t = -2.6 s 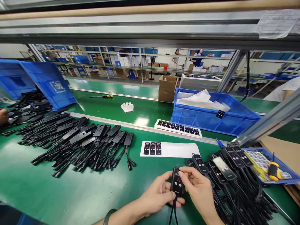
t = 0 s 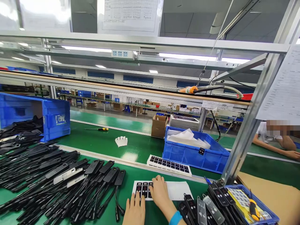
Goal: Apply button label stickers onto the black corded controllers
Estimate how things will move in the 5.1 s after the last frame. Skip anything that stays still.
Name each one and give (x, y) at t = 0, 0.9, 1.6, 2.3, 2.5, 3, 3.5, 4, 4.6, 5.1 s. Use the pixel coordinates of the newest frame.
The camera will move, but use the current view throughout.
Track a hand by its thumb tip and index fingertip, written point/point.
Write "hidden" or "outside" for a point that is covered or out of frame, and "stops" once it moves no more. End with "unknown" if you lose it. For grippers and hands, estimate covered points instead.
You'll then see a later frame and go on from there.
black corded controller: (120, 178) (125, 176) (163, 219) outside outside outside (165, 221) (164, 217) (190, 212) (210, 208)
black button label sticker: (150, 190) (169, 208) (176, 215) outside outside outside (165, 221) (164, 217) (190, 212) (210, 208)
left hand: (136, 211)/(143, 195) (122, 181)/(123, 172) outside/(164, 215) outside/(172, 218) outside/(172, 218) outside/(173, 221) (164, 212)/(167, 213) (166, 216)/(166, 208) outside/(166, 206) outside/(167, 202)
right hand: (153, 186)/(152, 183) (178, 201)/(176, 205) (180, 201)/(179, 206) (173, 211)/(172, 215) (173, 212)/(173, 215) (173, 212)/(174, 210) outside/(163, 204) (167, 222)/(166, 204) (211, 207)/(205, 194) (151, 185)/(148, 182)

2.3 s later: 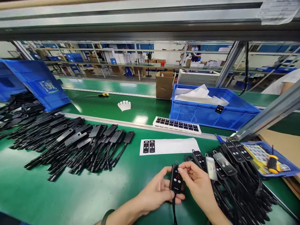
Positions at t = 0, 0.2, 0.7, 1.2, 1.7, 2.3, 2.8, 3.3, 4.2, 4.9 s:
black corded controller: (176, 179) (177, 179) (177, 179) (172, 174) (171, 171) (194, 172) (220, 172) stops
black corded controller: (128, 137) (128, 137) (128, 137) (128, 137) (128, 137) (128, 137) (128, 137) (128, 137) (165, 164) (176, 179)
black button label sticker: (177, 179) (177, 179) (177, 180) (172, 174) (171, 171) (194, 172) (220, 172) stops
black button label sticker: (152, 146) (152, 146) (152, 146) (152, 146) (152, 146) (152, 146) (152, 146) (152, 147) (181, 166) (177, 180)
left hand: (182, 196)/(178, 172) (182, 193)/(178, 172) (183, 192)/(179, 175) (169, 170)/(173, 169) (172, 173)/(172, 163) (170, 181)/(172, 161) (172, 188)/(173, 159) (147, 149)/(149, 142) (170, 171)/(168, 165) (180, 198)/(180, 174)
right hand: (180, 169)/(179, 170) (179, 169)/(179, 170) (179, 169)/(180, 166) (167, 185)/(169, 160) (173, 174)/(172, 160) (223, 165)/(217, 153) (157, 144)/(154, 142) (161, 145)/(158, 148) (192, 163)/(188, 166) (181, 168)/(180, 172)

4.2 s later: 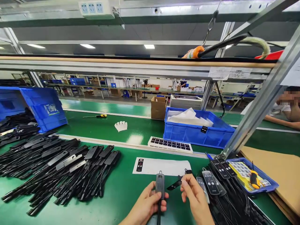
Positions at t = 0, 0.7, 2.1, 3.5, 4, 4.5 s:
black corded controller: (160, 186) (171, 202) (172, 204) hidden (208, 184) (208, 184)
black button label sticker: (174, 186) (172, 202) (172, 204) hidden (208, 184) (208, 184)
black button label sticker: (140, 165) (140, 165) (140, 165) (140, 165) (140, 165) (140, 173)
left hand: (165, 191)/(163, 186) (174, 220)/(174, 195) (176, 219)/(174, 199) (168, 197)/(164, 175) (171, 207)/(168, 179) (170, 207)/(168, 179)
right hand: (183, 180)/(181, 185) (174, 187)/(174, 192) (175, 188)/(176, 181) (214, 179)/(209, 168) (146, 171)/(147, 162) (143, 170)/(141, 167)

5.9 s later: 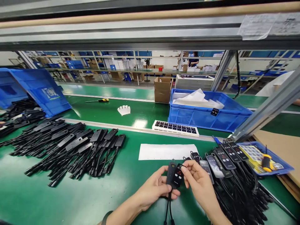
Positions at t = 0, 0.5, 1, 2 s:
black corded controller: (172, 175) (175, 179) (176, 179) (173, 178)
left hand: (176, 187)/(175, 174) (179, 196)/(178, 176) (180, 192)/(179, 176) (172, 179)/(175, 175)
right hand: (182, 167)/(182, 169) (178, 170)/(178, 171) (178, 170)/(178, 170) (171, 179)/(172, 165)

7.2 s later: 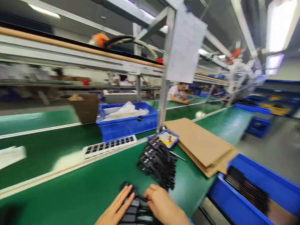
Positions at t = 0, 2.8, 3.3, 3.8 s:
bunch of black corded controllers: (135, 206) (240, 192) (233, 180) hidden
black corded controller: hidden (139, 165) (139, 165) (146, 198)
right hand: (150, 199)/(143, 200) (242, 202)/(233, 179) (228, 190)/(221, 178) (174, 184)/(172, 190)

